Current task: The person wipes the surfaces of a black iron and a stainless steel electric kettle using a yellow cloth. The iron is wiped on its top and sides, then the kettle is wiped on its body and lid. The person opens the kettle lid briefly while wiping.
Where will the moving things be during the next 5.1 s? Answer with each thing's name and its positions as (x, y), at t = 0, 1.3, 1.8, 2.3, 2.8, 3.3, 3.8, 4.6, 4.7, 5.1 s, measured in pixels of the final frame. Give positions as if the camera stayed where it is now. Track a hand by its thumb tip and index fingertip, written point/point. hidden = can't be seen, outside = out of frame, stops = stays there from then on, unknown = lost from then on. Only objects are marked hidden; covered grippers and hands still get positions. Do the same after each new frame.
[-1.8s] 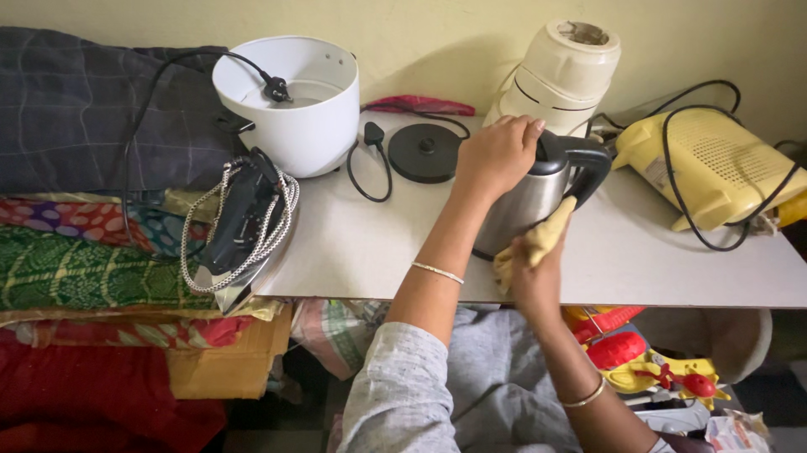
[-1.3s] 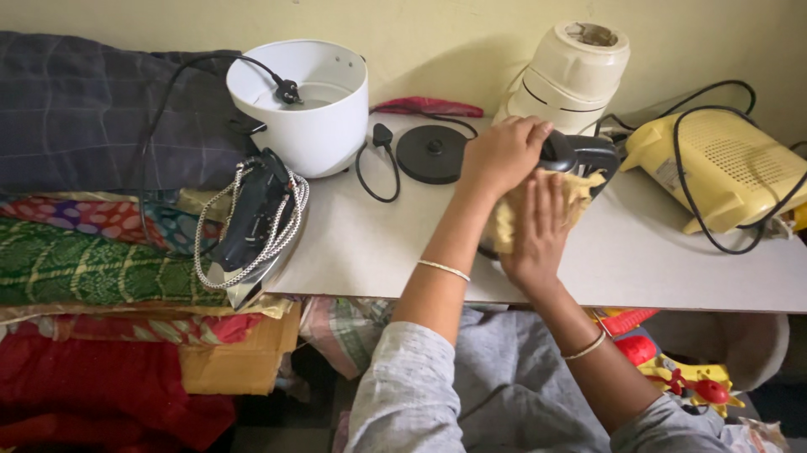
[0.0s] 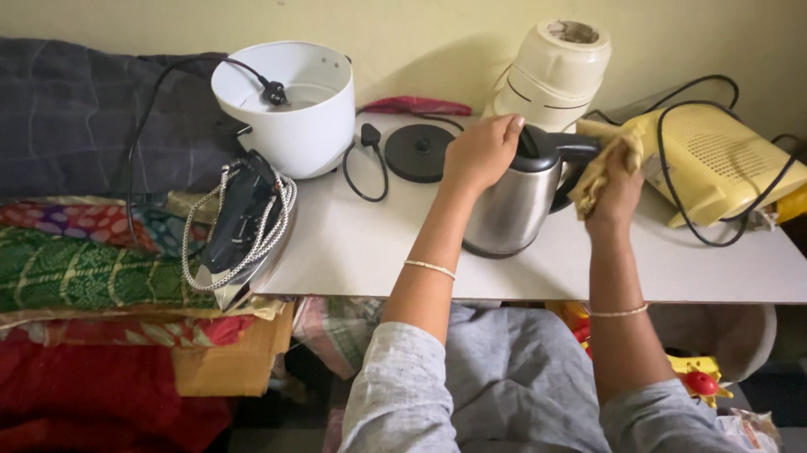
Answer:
stainless steel electric kettle: (518, 193) (519, 199) (518, 202) (516, 188) (517, 199) (521, 184) (516, 185) (540, 201) (541, 204) (523, 212)
yellow cloth: (601, 164) (535, 146) (511, 144) (520, 231) (506, 140) (527, 194) (551, 182) (591, 185) (590, 151) (565, 175)
left hand: (519, 120)/(517, 126) (496, 117)/(496, 131) (493, 121)/(490, 125) (477, 136)/(493, 132) (481, 142)/(489, 135) (486, 139)/(500, 132) (486, 138)/(497, 132) (536, 155)/(502, 155) (535, 159)/(501, 174) (533, 144)/(520, 127)
right hand: (624, 144)/(613, 137) (528, 121)/(533, 116) (502, 129)/(522, 117) (500, 266)/(515, 223) (484, 133)/(509, 121) (507, 229)/(512, 180) (541, 175)/(580, 148) (590, 169)/(576, 163) (593, 149)/(582, 146) (568, 188)/(572, 150)

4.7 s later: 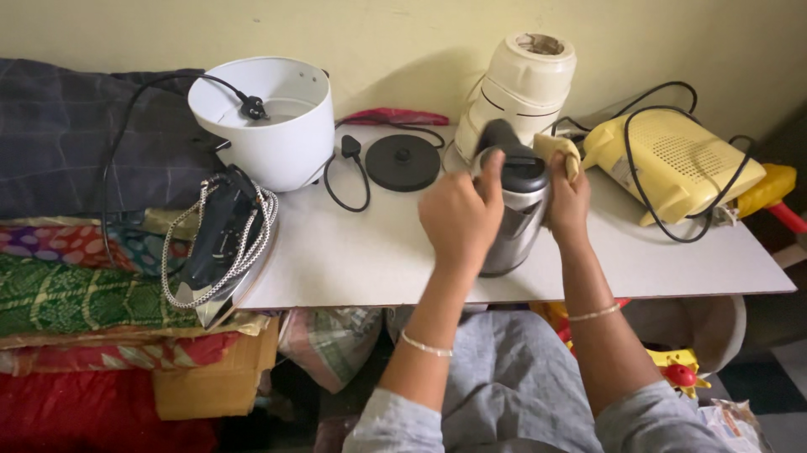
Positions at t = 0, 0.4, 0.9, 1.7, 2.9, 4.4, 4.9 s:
stainless steel electric kettle: (514, 208) (497, 216) (501, 215) (484, 208) (486, 191) (479, 203) (494, 189)
yellow cloth: (559, 155) (533, 179) (506, 261) (545, 194) (524, 225) (499, 172) (540, 111)
left hand: (504, 165)/(474, 180) (502, 151)/(490, 134) (493, 149)/(487, 130) (504, 180)/(486, 138) (507, 167)/(475, 124) (482, 136)/(482, 130) (486, 141)/(481, 136)
right hand: (561, 153)/(551, 150) (536, 191)/(539, 155) (488, 276)/(532, 242) (544, 197)/(548, 183) (523, 219)/(521, 210) (492, 197)/(490, 154) (559, 111)/(547, 103)

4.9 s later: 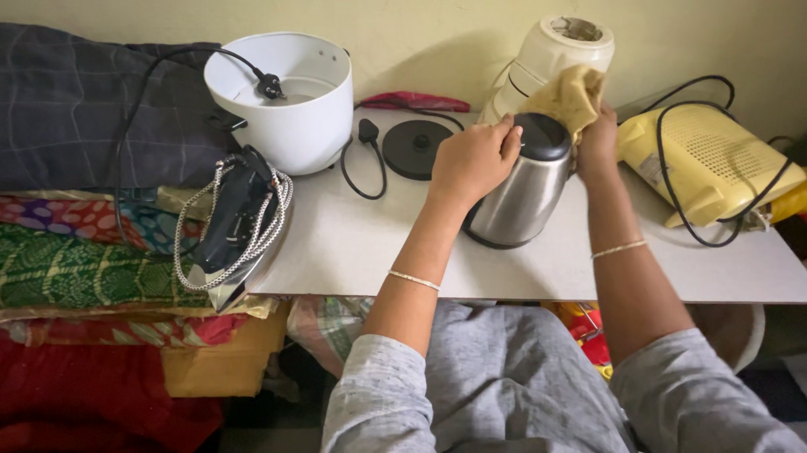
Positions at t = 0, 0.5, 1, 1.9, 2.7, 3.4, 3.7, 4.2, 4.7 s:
stainless steel electric kettle: (521, 184) (525, 196) (525, 196) (521, 196) (516, 217) stops
yellow cloth: (569, 101) (576, 207) (576, 219) (574, 220) (697, 168) (625, 132) (571, 106) (575, 165) (588, 185)
left hand: (517, 132)/(509, 126) (584, 156)/(541, 114) (575, 153)/(549, 126) (558, 83)/(535, 87) (534, 77)/(557, 68) (524, 71)/(542, 87) (526, 72)/(543, 75) (518, 69)/(542, 82) (521, 86)/(515, 108)
right hand: (589, 102)/(577, 93) (572, 220)/(573, 206) (577, 226)/(571, 212) (582, 225)/(572, 214) (744, 175)/(730, 146) (623, 149)/(649, 119) (584, 124)/(564, 60) (588, 180)/(586, 123) (611, 180)/(593, 151)

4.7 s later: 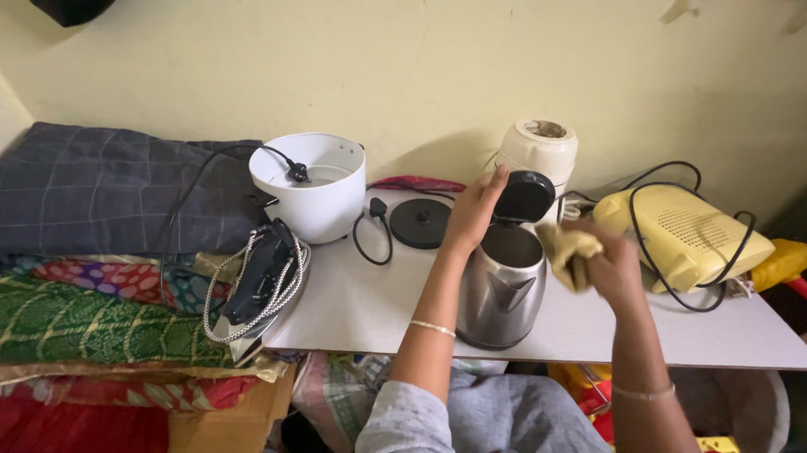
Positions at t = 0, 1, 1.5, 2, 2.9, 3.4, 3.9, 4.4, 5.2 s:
stainless steel electric kettle: (502, 279) (545, 251) (521, 254) (517, 260) (527, 277) (527, 279) (522, 282) (514, 284) (526, 279)
yellow cloth: (566, 252) (596, 217) (573, 220) (574, 228) (569, 228) (584, 201) (548, 206) (535, 225) (583, 129)
left hand: (498, 173)/(499, 190) (556, 272)/(548, 230) (463, 256)/(492, 213) (460, 216)/(474, 219) (492, 196)/(502, 217) (510, 188)/(523, 183) (509, 193)/(513, 196) (504, 193)/(519, 201) (531, 220)/(513, 191)
right hand: (585, 247)/(566, 223) (617, 261)/(604, 221) (591, 250)/(573, 207) (583, 241)/(570, 213) (585, 236)/(573, 226) (596, 193)/(592, 185) (528, 230)/(553, 195) (536, 255)/(521, 206) (558, 172)/(533, 176)

